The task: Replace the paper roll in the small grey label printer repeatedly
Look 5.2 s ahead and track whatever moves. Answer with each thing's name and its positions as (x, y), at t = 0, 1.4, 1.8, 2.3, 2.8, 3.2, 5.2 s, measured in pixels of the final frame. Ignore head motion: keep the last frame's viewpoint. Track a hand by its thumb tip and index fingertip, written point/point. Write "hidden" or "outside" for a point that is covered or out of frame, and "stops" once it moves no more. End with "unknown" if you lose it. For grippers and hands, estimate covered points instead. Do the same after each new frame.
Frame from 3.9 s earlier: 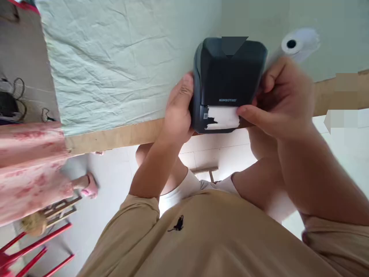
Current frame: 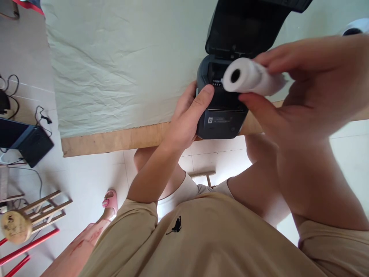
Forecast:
thick white paper roll with small core: (248, 77) hidden hidden hidden (229, 91) (231, 97) (284, 68)
left hand: (210, 71)/(219, 88) (229, 87)/(217, 82) (225, 87)/(221, 84) (190, 72)/(213, 83) (190, 73)/(206, 91) (210, 74)/(219, 95) (208, 77)/(212, 85)
right hand: (245, 84)/(243, 72) (234, 114)/(245, 57) (234, 109)/(246, 57) (233, 113)/(248, 53) (281, 65)/(281, 60) (228, 102)/(227, 82) unknown

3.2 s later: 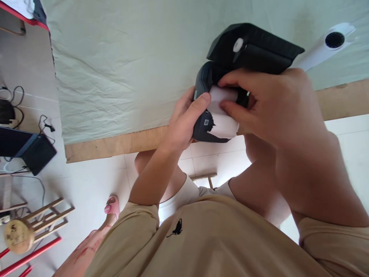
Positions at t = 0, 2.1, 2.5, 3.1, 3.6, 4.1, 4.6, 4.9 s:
thick white paper roll with small core: (224, 100) (270, 70) stops
thin white paper roll with wide black core: (321, 50) hidden (340, 55) (284, 75) (218, 99) stops
left hand: (201, 80)/(211, 99) (200, 82)/(205, 89) (200, 82)/(206, 90) (199, 83)/(205, 89) (205, 90)/(206, 91) (220, 113)/(201, 70) (219, 105)/(199, 71) (218, 114)/(197, 70)

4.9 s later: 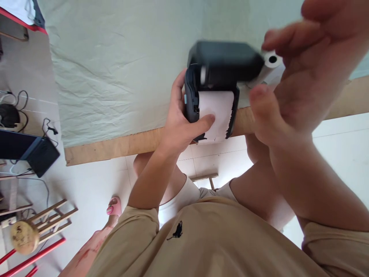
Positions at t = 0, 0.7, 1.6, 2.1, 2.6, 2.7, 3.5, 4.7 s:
thin white paper roll with wide black core: (216, 101) hidden (213, 101) (284, 78) (339, 60) (326, 63) (322, 71) (323, 71)
left hand: (216, 115)/(193, 70) (201, 83)/(211, 81) (182, 73)/(199, 99) (191, 71)/(205, 86) (197, 79)/(207, 85) (197, 78)/(206, 85) (193, 81)/(209, 83) (187, 74)/(212, 85)
right hand: (251, 89)/(276, 12) (218, 108)/(237, 62) (232, 87)/(229, 76) unknown

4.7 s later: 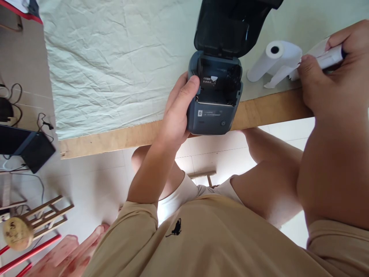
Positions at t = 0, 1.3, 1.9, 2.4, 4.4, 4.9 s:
thick white paper roll with small core: (269, 61) (269, 61) (262, 73) hidden hidden hidden
thin white paper roll with wide black core: (323, 60) (315, 50) stops
left hand: (187, 60)/(211, 74) (186, 57)/(213, 73) (188, 61)/(213, 69) (193, 58)/(213, 75) (213, 81)/(207, 77) (214, 84)/(208, 79)

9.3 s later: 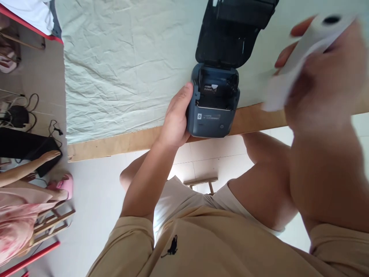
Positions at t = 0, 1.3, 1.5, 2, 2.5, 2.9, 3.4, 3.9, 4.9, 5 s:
thin white paper roll with wide black core: hidden hidden (228, 85) (213, 103) (215, 104) hidden hidden hidden (216, 88) (216, 87)
left hand: (187, 66)/(210, 85) (199, 71)/(212, 93) (203, 75)/(210, 93) (206, 84)/(206, 100) (217, 105)/(207, 90) (210, 88)/(211, 87) (205, 86)/(212, 80) (178, 76)/(205, 87) (184, 78)/(201, 98) (184, 78)/(201, 99)

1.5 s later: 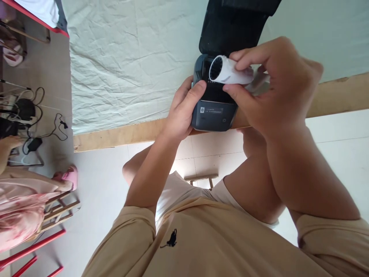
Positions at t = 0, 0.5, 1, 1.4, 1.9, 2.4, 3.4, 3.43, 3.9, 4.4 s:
thin white paper roll with wide black core: (231, 72) (217, 89) (217, 92) hidden hidden hidden (220, 78) (220, 78) (317, 31) (322, 49)
left hand: (206, 64)/(213, 83) (209, 73)/(208, 90) (219, 95)/(210, 80) (213, 77)/(214, 77) (208, 75)/(215, 69) (181, 66)/(208, 78) (187, 67)/(203, 89) (187, 68)/(203, 90) (188, 71)/(202, 90) (184, 70)/(203, 84)
right hand: (224, 88)/(229, 76) (213, 118)/(219, 114) (273, 60)/(277, 38) (226, 91)/(249, 106) (227, 91)/(248, 104) (219, 107)/(250, 100) (237, 73)/(236, 72) (234, 76)/(232, 74) (294, 44)/(318, 21) (273, 67)/(317, 39)

